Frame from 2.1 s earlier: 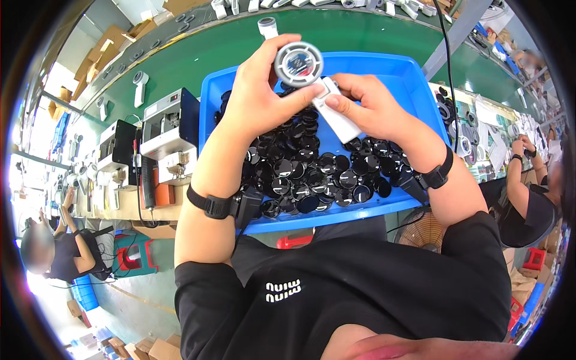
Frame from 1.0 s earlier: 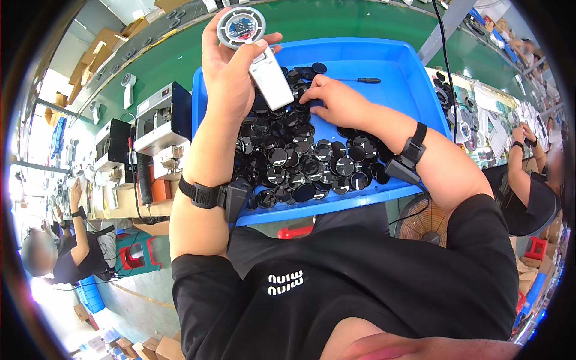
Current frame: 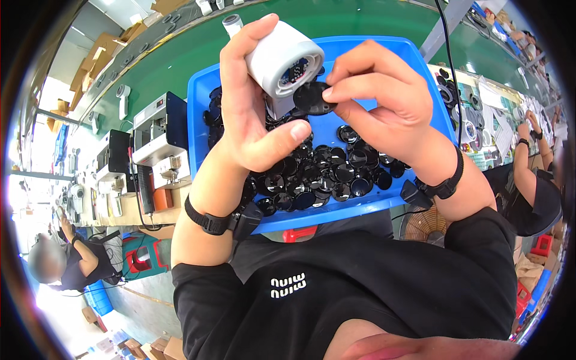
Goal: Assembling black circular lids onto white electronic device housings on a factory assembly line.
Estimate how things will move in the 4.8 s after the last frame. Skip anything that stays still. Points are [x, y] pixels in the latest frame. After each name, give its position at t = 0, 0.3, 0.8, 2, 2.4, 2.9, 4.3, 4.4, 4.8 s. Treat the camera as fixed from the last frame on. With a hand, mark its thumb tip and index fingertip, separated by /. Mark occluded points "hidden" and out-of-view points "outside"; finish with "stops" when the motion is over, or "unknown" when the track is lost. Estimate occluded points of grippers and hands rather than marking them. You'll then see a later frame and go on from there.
white handheld fan housing: [282, 70] [286, 70] [286, 71] [287, 83] [280, 71] [295, 66] [288, 53] stops
black circular lid: [314, 98] [317, 96] [317, 98] [335, 62] [338, 89] [339, 104] stops
left hand: [310, 125]/[263, 15] [312, 131]/[274, 24] [312, 127]/[277, 23] [285, 81]/[260, 20] [273, 48]/[251, 30] [287, 51]/[262, 39] [267, 47]/[260, 36] [269, 50]/[250, 31] [267, 49]/[257, 37]
right hand: [331, 99]/[329, 91] [332, 103]/[327, 82] [329, 104]/[336, 90] [337, 82]/[336, 71] [337, 91]/[336, 84] [320, 77]/[317, 86] [319, 68]/[321, 84] stops

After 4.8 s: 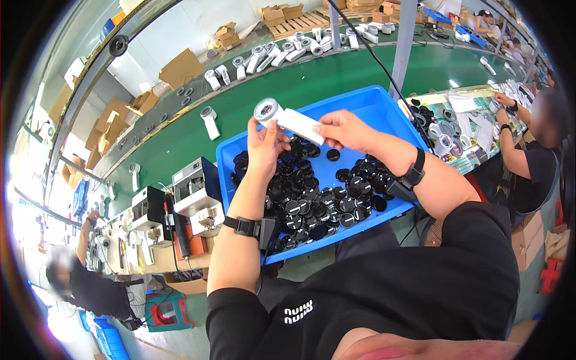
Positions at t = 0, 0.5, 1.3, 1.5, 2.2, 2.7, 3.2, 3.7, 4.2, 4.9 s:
white handheld fan housing: [289, 121] [366, 150] [501, 197] [465, 179] [307, 119] [294, 127] [310, 46] [323, 43] [326, 43] hidden
left hand: [274, 121]/[264, 111] [276, 127]/[259, 105] [139, 289]/[125, 252] [174, 344]/[180, 343] [289, 318]/[289, 317] [265, 326]/[265, 322] [263, 278]/[237, 281] [253, 281]/[234, 286] [266, 274]/[242, 274] [266, 275]/[245, 274]
right hand: [313, 129]/[317, 139] [435, 120]/[432, 127] [500, 220]/[482, 214] [466, 207]/[445, 205] [336, 120]/[336, 135] [309, 130]/[311, 149] [310, 43]/[313, 51] [324, 42]/[325, 46] [326, 45]/[327, 46] [322, 74]/[322, 75]

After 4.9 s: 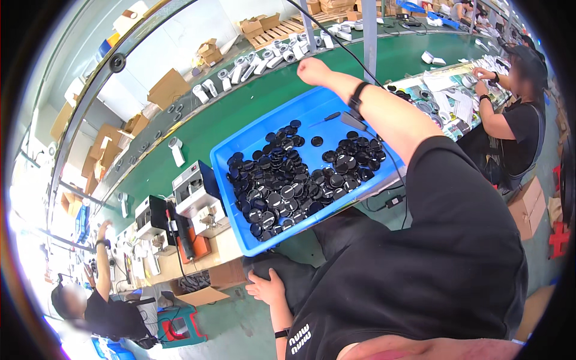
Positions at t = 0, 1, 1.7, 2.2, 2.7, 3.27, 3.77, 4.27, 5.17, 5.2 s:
small black-handled screwdriver: [328, 118] hidden hidden hidden hidden hidden [332, 104] hidden hidden hidden
left hand: [271, 272]/[251, 274] [271, 132]/[266, 119] [264, 139]/[263, 136] [266, 142]/[266, 140] [272, 143]/[269, 140] [274, 144]/[271, 140] [271, 142]/[268, 138] [269, 141]/[266, 138] [277, 142]/[273, 138] [276, 142]/[272, 138]
right hand: [300, 75]/[301, 76] [324, 119]/[322, 117] [332, 114]/[329, 112] [334, 111]/[333, 111] [329, 111]/[327, 110] [343, 106]/[341, 107] [334, 106]/[329, 105] [334, 119]/[325, 120] [327, 128]/[317, 132] [327, 128]/[317, 132]

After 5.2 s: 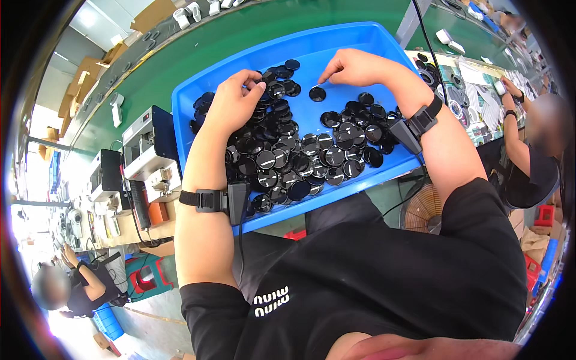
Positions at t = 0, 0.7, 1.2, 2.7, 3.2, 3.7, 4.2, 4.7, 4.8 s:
black circular lid: [317, 94] [317, 94] [317, 94] [317, 94] [317, 94] [317, 94] [340, 91] stops
left hand: [262, 86]/[258, 79] [267, 87]/[260, 77] [267, 89]/[263, 79] [269, 95]/[265, 89] [265, 92]/[265, 85] stops
right hand: [335, 81]/[320, 81] [335, 83]/[323, 83] [343, 86]/[331, 85] [358, 84]/[357, 83] [359, 79]/[355, 77] [361, 77]/[357, 78] [351, 83]/[345, 82] stops

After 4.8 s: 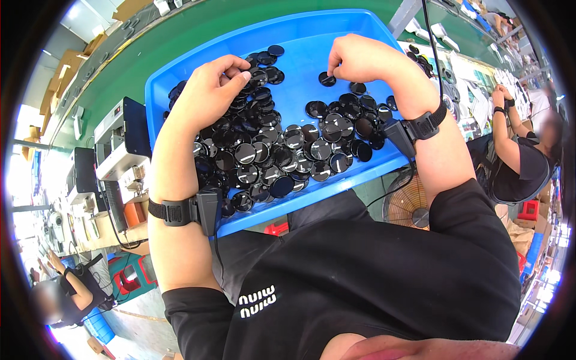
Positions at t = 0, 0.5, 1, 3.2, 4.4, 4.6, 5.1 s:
black circular lid: [328, 79] [327, 78] [327, 77] [258, 79] [229, 45] stops
small black-handled screwdriver: hidden hidden hidden [286, 67] [285, 37] stops
left hand: [245, 78]/[245, 69] [247, 77]/[247, 70] [249, 76]/[247, 71] [245, 81]/[243, 65] [234, 44]/[240, 34] [235, 43]/[242, 34] [233, 42]/[239, 29]
right hand: [339, 70]/[334, 71] [340, 71]/[333, 71] [340, 70]/[334, 70] [300, 67]/[293, 67] [271, 40]/[259, 36] stops

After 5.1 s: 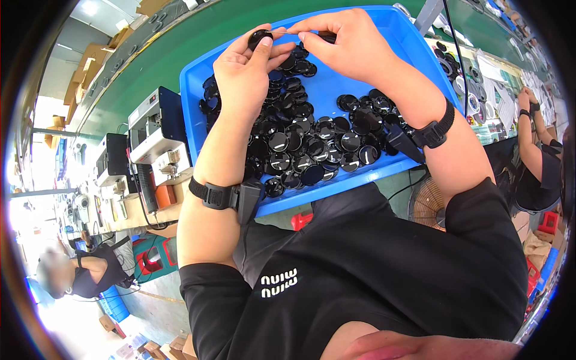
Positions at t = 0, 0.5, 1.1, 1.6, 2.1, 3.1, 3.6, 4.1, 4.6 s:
black circular lid: [260, 40] [264, 43] [265, 14] [262, 18] outside [256, 18] [260, 14] [249, 27] outside
small black-handled screwdriver: [317, 35] [313, 47] [307, 24] [308, 23] [316, 5] [306, 20] [304, 24] [299, 26] [323, 35]
left hand: [266, 38]/[271, 25] [272, 43]/[273, 30] [275, 41]/[255, 14] [277, 48]/[242, 22] [264, 45]/[234, 25] [263, 46]/[238, 29] [261, 45]/[240, 28] [262, 46]/[244, 30] [262, 46]/[244, 30]
right hand: [304, 37]/[292, 32] [301, 45]/[284, 34] [299, 26]/[294, 22] [303, 24]/[297, 25] [311, 13]/[301, 16] [306, 20]/[291, 24] [305, 21]/[287, 29] [309, 25]/[290, 33] [315, 22]/[292, 34]

